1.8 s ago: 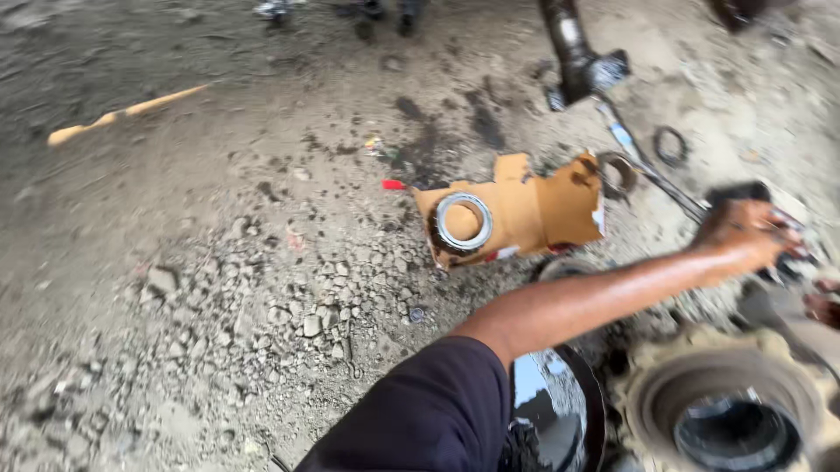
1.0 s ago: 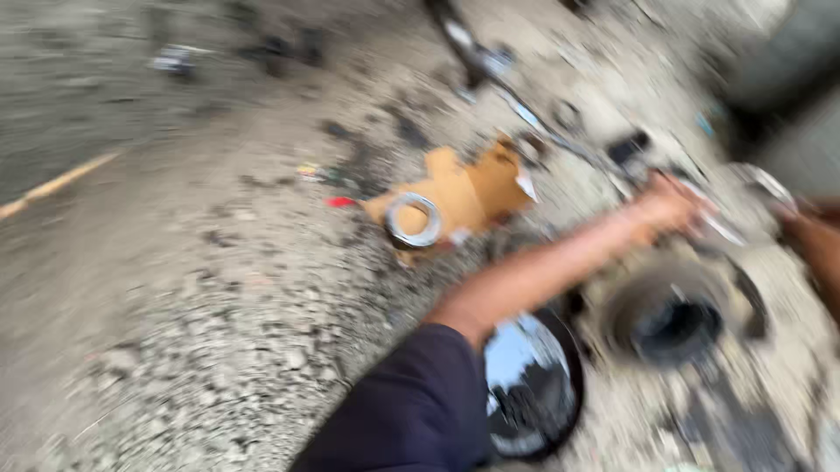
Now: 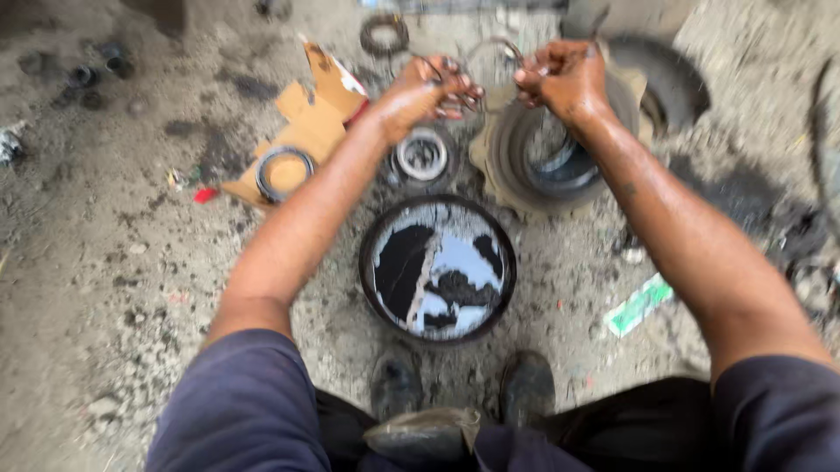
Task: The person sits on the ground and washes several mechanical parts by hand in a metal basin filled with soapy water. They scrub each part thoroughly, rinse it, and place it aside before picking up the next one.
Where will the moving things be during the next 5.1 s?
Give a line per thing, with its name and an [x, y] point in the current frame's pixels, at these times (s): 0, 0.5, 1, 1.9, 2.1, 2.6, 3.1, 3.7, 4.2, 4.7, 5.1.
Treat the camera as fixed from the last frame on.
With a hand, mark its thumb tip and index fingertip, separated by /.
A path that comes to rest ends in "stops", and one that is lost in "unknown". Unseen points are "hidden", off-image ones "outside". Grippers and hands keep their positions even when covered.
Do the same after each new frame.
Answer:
thin silver metal rings: [491, 72] [418, 231] hidden hidden hidden hidden hidden hidden hidden hidden hidden
black cleaning rag: [462, 288] [453, 273] [455, 269] [447, 223] [434, 221] [466, 243] [460, 211] [469, 224] [468, 241] [469, 262] [467, 253]
left hand: [464, 76]/[459, 77] [412, 229]/[411, 230] [402, 236]/[397, 225] [432, 242]/[436, 241] [445, 237]/[451, 239] [456, 236]/[461, 236] [457, 221]/[463, 213] [449, 224]/[453, 216] [444, 244]/[447, 241] [448, 257]/[450, 245] [444, 257]/[444, 251]
right hand: [516, 66]/[526, 70] [464, 289]/[451, 262] [464, 283]/[443, 258] [457, 242]/[450, 222] [449, 241]/[445, 224] [495, 224]/[502, 232] [474, 210]/[493, 198] [479, 222]/[504, 212] [481, 248]/[500, 225] [513, 260]/[483, 228] [498, 253]/[501, 232]

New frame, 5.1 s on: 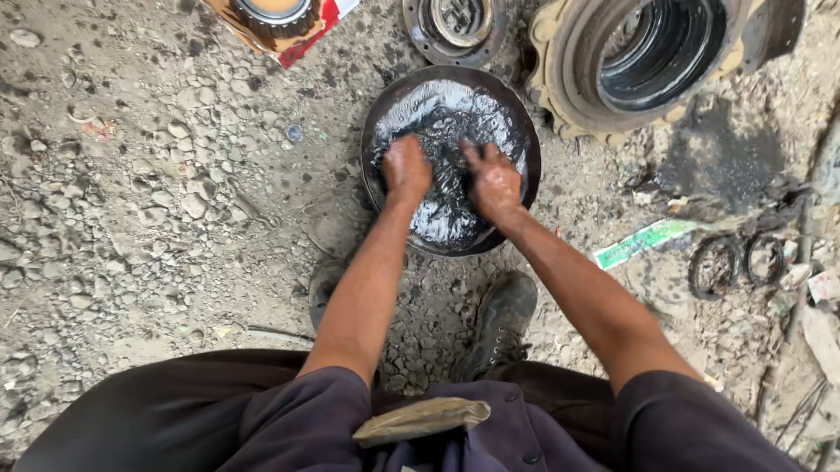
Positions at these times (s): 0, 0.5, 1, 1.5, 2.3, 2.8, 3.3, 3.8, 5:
thin silver metal rings: hidden [441, 148] [439, 150] [438, 148] [436, 145] [439, 150] [437, 150] [422, 157] [441, 157]
black cleaning rag: [470, 164] [483, 147] [481, 150] [476, 155] [451, 134] [479, 147] [467, 144] [469, 157] [476, 138]
left hand: [422, 161]/[423, 154] [425, 156]/[420, 146] [415, 152]/[418, 142] [414, 150]/[417, 142] [432, 154]/[435, 148] [424, 150]/[420, 135] [425, 146]/[430, 146] [401, 141]/[405, 142] [431, 154]/[439, 139]
right hand: [486, 168]/[491, 145] [498, 131]/[496, 138] [480, 160]/[499, 141] [469, 173]/[484, 134] [444, 141]/[462, 117] [465, 146]/[470, 149] [447, 153]/[457, 127] [461, 175]/[476, 143] [460, 132]/[465, 140]

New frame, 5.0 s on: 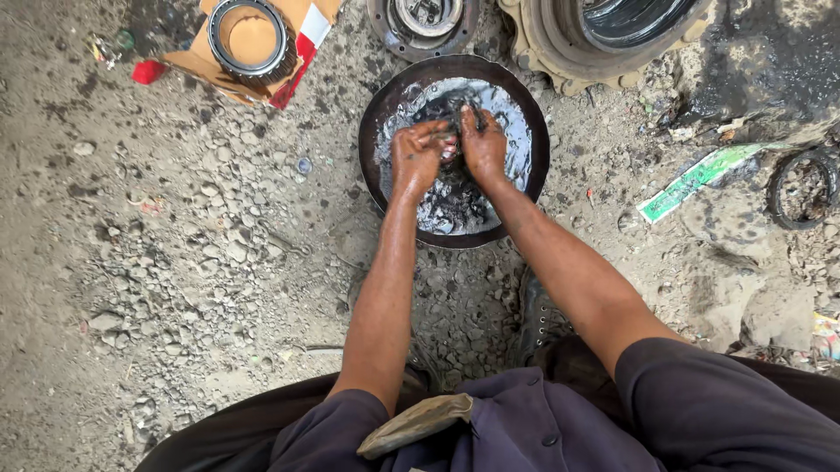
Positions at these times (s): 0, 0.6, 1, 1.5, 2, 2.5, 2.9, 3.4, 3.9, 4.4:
thin silver metal rings: [449, 139] [452, 140] [437, 129] hidden hidden hidden [423, 105] [426, 109] [416, 96] [408, 88]
black cleaning rag: [463, 118] [462, 123] [453, 132] [473, 135] [464, 141] [470, 129] [451, 188] [451, 188] [451, 188] [438, 150]
left hand: [438, 139]/[443, 121] [438, 132]/[438, 124] [419, 119]/[420, 116] [417, 145]/[415, 142] [424, 143]/[426, 139] [421, 110]/[427, 108] [400, 93]/[399, 80] [400, 102]/[398, 83] [390, 95]/[386, 79] [380, 79]/[379, 78]
right hand: [464, 107]/[474, 113] [450, 129]/[462, 95] [446, 130]/[457, 133] [470, 156]/[484, 114] [479, 151]/[471, 112] [486, 133]/[473, 94] [444, 108]/[442, 90] [445, 109]/[445, 112] [452, 107]/[451, 112] [453, 133]/[464, 102]

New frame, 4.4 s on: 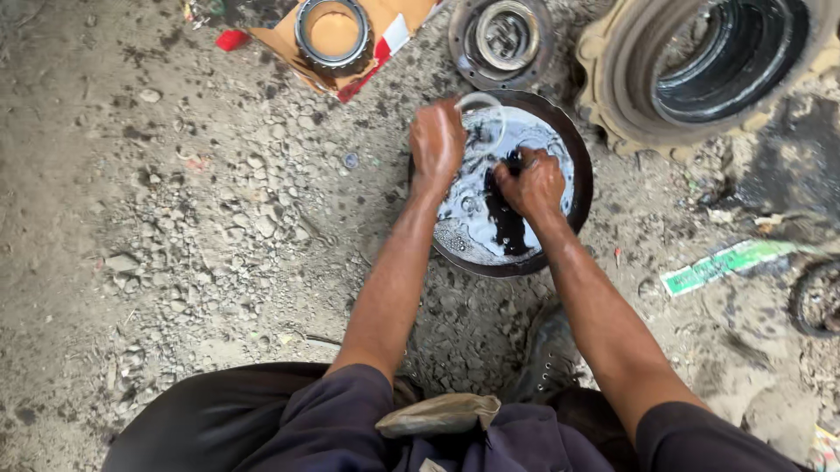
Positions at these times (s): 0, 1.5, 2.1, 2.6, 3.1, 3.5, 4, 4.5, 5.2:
thin silver metal rings: [478, 125] outside outside outside outside hidden hidden hidden hidden
black cleaning rag: [508, 184] [523, 97] [528, 155] [536, 148] [518, 189] [490, 160] [510, 192] [499, 155] [491, 204]
thick flat steel ring: [507, 35] [507, 35] [497, 28] outside [468, 163] [467, 178] [503, 172] [485, 162] [489, 167]
left hand: [452, 112]/[451, 110] outside/[427, 10] [482, 67]/[487, 62] outside [451, 142]/[468, 151] [450, 149]/[469, 157] [450, 142]/[477, 160] [457, 132]/[475, 138] [443, 139]/[466, 134]
right hand: [503, 174]/[521, 150] [491, 137]/[490, 137] [496, 203]/[493, 169] [487, 197]/[501, 164] [514, 213]/[503, 178] [481, 180]/[489, 163] [526, 158]/[515, 166] [497, 183]/[503, 145] [501, 176]/[498, 174]

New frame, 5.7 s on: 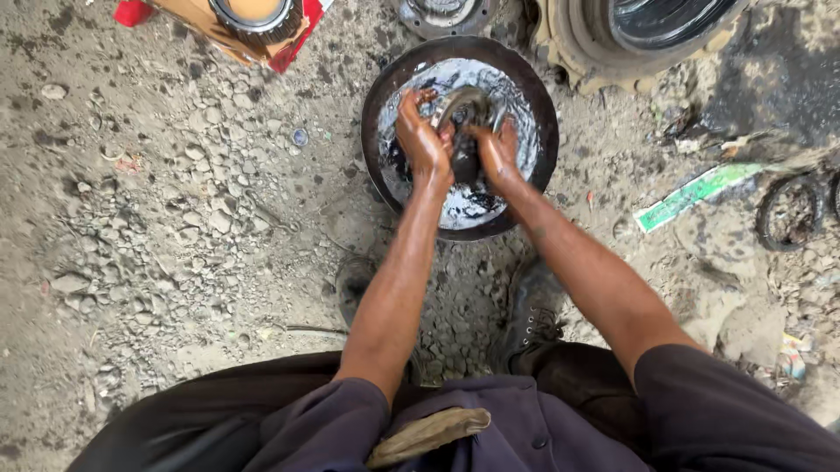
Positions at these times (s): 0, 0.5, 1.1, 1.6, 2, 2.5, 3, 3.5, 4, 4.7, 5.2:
black cleaning rag: [467, 147] [479, 125] [473, 130] [459, 162] [473, 156] [426, 132] [450, 116] [470, 105] [457, 123] [472, 118] [478, 113]
thick flat steel ring: [462, 123] [452, 142] [431, 136] [395, 122] [409, 125] [423, 133] [444, 144] [461, 148] [444, 138] [458, 129] [460, 122]
left hand: [406, 97]/[430, 95] [411, 89]/[435, 99] [422, 100]/[428, 98] [351, 94]/[402, 86] [371, 97]/[410, 90] [400, 105]/[439, 100] [420, 113]/[454, 113] [427, 111]/[466, 128] [423, 107]/[426, 115] [417, 104]/[447, 138] [432, 73]/[452, 98]
right hand: [471, 130]/[465, 119] [464, 133]/[463, 123] [463, 139]/[481, 106] [462, 189]/[435, 149] [475, 162]/[456, 131] [421, 149]/[437, 120] [447, 118]/[443, 105] [457, 102]/[463, 96] [458, 144]/[453, 90] [454, 117]/[463, 107] [468, 114]/[476, 107]

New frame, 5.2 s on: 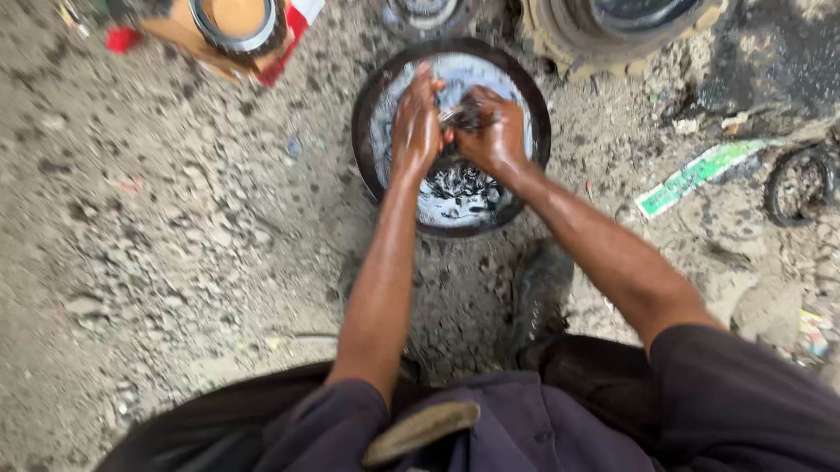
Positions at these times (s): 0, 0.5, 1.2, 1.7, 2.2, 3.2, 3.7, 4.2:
black cleaning rag: [469, 114] [449, 154] [461, 140] [474, 147] [477, 143] [465, 139] [459, 155] [453, 171]
thick flat steel ring: [451, 125] [438, 116] [439, 116] [401, 129] [400, 130] [439, 137] [455, 121] [462, 105]
left hand: [419, 79]/[442, 101] [384, 114]/[413, 103] [406, 99]/[421, 108] [365, 109]/[404, 99] [357, 112]/[400, 96] [446, 104]/[441, 81] [483, 148]/[443, 88] [442, 125]/[442, 142]
right hand: [458, 116]/[467, 108] [453, 131]/[447, 135] [449, 135]/[451, 129] [485, 164]/[479, 122] [471, 143]/[474, 129] [459, 138]/[463, 119] [457, 119]/[463, 128] [474, 99]/[476, 99]

